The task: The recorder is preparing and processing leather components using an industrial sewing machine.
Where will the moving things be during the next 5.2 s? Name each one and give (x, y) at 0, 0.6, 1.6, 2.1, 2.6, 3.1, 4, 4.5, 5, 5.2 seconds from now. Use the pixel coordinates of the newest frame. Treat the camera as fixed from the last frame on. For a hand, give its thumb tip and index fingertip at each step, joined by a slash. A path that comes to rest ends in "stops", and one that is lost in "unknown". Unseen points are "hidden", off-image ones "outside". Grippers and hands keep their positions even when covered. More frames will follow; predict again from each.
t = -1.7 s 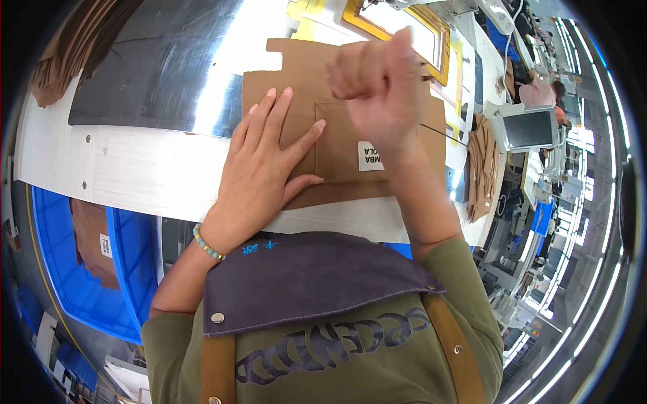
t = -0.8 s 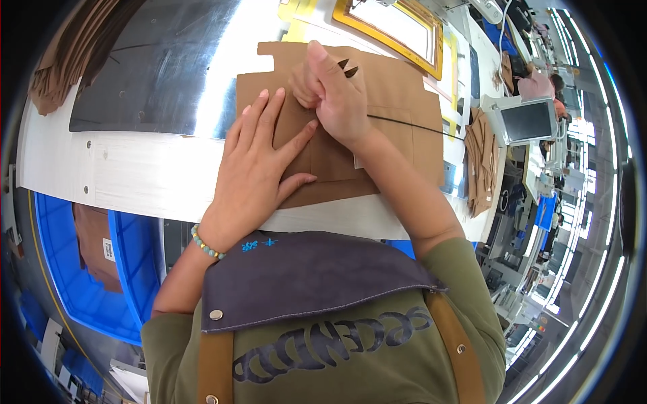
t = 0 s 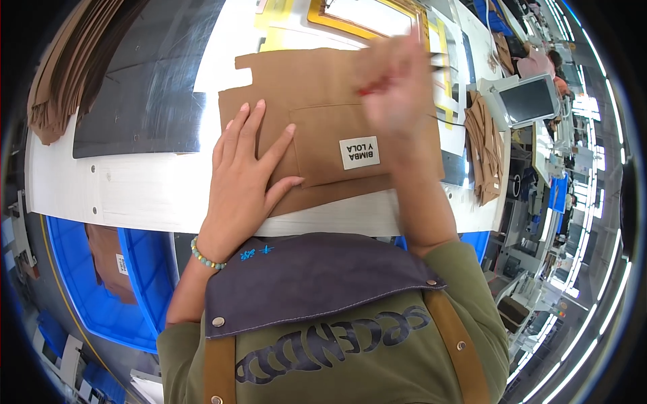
brown panel with sewn labeled pocket: (332, 126) (344, 127) (332, 123) (332, 123) (338, 132) (262, 131) (110, 245) (113, 243) (103, 237) hidden
red-handled thread snips with black cord: (409, 77) hidden (465, 123) stops
left hand: (298, 177)/(296, 130) (298, 136)/(298, 103) (281, 166)/(282, 120) (273, 165)/(275, 126) (242, 135)/(222, 107) (144, 135)/(138, 135) (93, 286)/(89, 282) (115, 242)/(104, 247) (80, 198)/(70, 191) (67, 181)/(58, 169)
right hand: (415, 33)/(401, 82) (424, 113)/(427, 102) (292, 114)/(301, 108) (302, 108)/(305, 106) (419, 80)/(411, 76) (440, 85)/(434, 80) (444, 81)/(436, 75) (453, 91)/(447, 85) (426, 80)/(420, 75) (472, 104)/(467, 96)

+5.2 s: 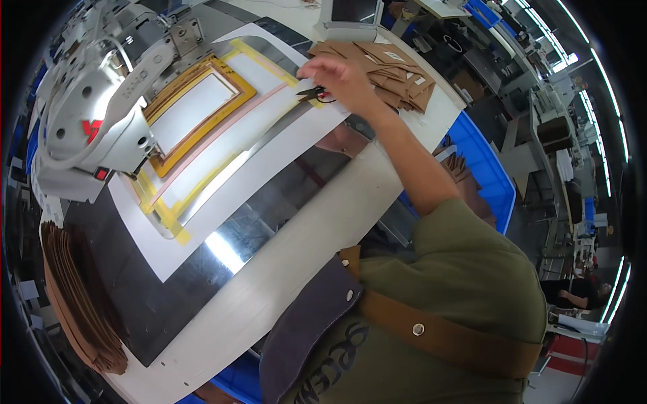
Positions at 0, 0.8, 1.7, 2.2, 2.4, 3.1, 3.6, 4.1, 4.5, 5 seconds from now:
red-handled thread snips with black cord: (316, 93) hidden (373, 52) (361, 43) stops
brown pocket piece with white label: hidden hidden hidden hidden (391, 59) (368, 32) (348, 59) (355, 59) stops
left hand: (160, 385)/(148, 383) (511, 323)/(551, 283) (248, 294)/(249, 287) (249, 263)/(254, 250) (243, 276)/(245, 261) (249, 275)/(252, 255) (303, 347)/(288, 344) (322, 340)/(349, 322) (233, 216)/(218, 175) (211, 205)/(195, 171)
right hand: (309, 73)/(301, 72) outside (387, 66)/(390, 64) (375, 39)/(364, 31) (398, 61)/(392, 57) (392, 51)/(390, 44) (346, 65)/(344, 62) (278, 118)/(267, 110) (269, 139)/(265, 103) (241, 149)/(238, 120)

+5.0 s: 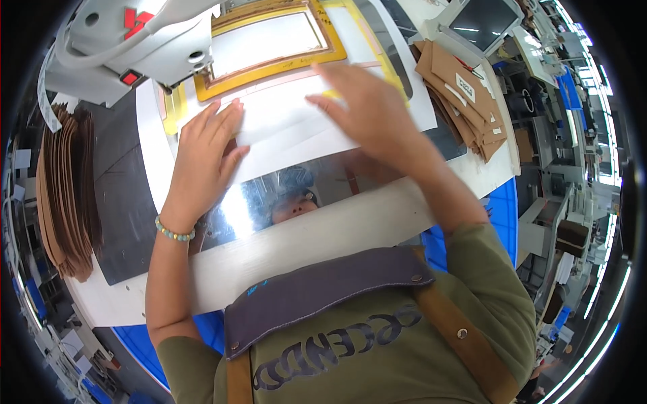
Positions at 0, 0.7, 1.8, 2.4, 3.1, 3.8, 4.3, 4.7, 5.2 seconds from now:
left hand: (244, 151)/(243, 108) (237, 141)/(236, 116) (249, 147)/(245, 142) (210, 133)/(206, 106) (223, 129)/(207, 101) (220, 129)/(205, 95) stops
right hand: (307, 110)/(318, 77) (297, 136)/(300, 126) (286, 134)/(282, 123) (266, 51)/(276, 51) (251, 67)/(256, 64) (277, 47)/(276, 43) (315, 43)/(311, 42) (320, 40)/(312, 41) (324, 46)/(318, 47)

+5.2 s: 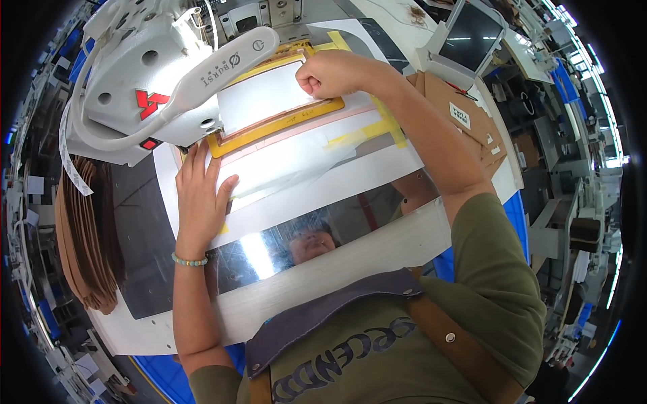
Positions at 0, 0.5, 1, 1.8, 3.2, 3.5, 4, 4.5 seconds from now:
plain brown panel: hidden hidden hidden (70, 233) (135, 214) (134, 200) (136, 196) (144, 190)
right hand: (322, 93)/(317, 94) (312, 75)/(316, 79) (248, 116)/(235, 117) (322, 129)/(309, 132) (185, 204)/(172, 195) (200, 194)/(184, 188) (198, 175)/(194, 172) (219, 177)/(218, 175)

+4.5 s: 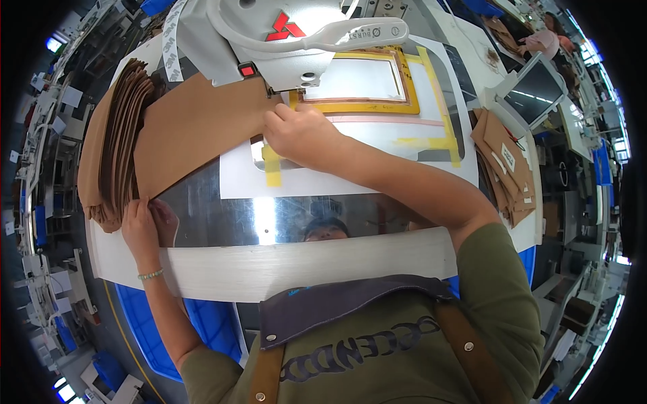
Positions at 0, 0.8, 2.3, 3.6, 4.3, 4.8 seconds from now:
plain brown panel: (200, 123) (353, 84) (346, 82) (342, 84) (333, 85) (333, 85)
brown pocket piece with white label: (502, 148) (502, 148) (502, 148) (502, 148) (499, 133) (353, 69)
left hand: (144, 207)/(144, 199) (259, 133)/(270, 119) (261, 144)/(258, 113) (259, 144)/(262, 115) (379, 401)/(401, 381) outside/(401, 401)
right hand: (284, 136)/(284, 134) (440, 124)/(439, 118) (433, 141)/(432, 117) (424, 142)/(429, 116) (508, 135)/(510, 140) (362, 61)/(354, 54)

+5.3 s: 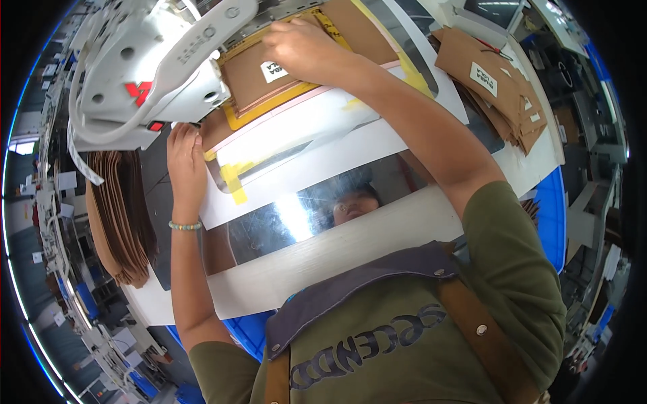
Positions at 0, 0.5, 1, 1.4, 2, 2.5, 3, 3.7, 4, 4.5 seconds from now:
brown pocket piece with white label: (275, 63) (269, 64) (282, 64) (284, 64) (285, 62) (279, 58) (283, 56) (288, 88) (296, 99) (304, 110)
left hand: (197, 138)/(197, 130) (205, 115)/(205, 96) (218, 97)/(224, 78) (218, 97)/(225, 79) (220, 106)/(234, 77) (227, 94)/(227, 66) (224, 92)/(229, 68) (202, 115)/(204, 104) (208, 134)/(209, 124) (227, 153)/(231, 138)
right hand: (282, 59)/(271, 60) (278, 65)/(263, 65) (268, 78)/(266, 73) (263, 88)/(259, 84) (273, 93)/(249, 105) (264, 94)/(247, 101) (262, 95)/(248, 102) (259, 95)/(245, 99) (268, 107)/(250, 110) (320, 82)/(303, 75)

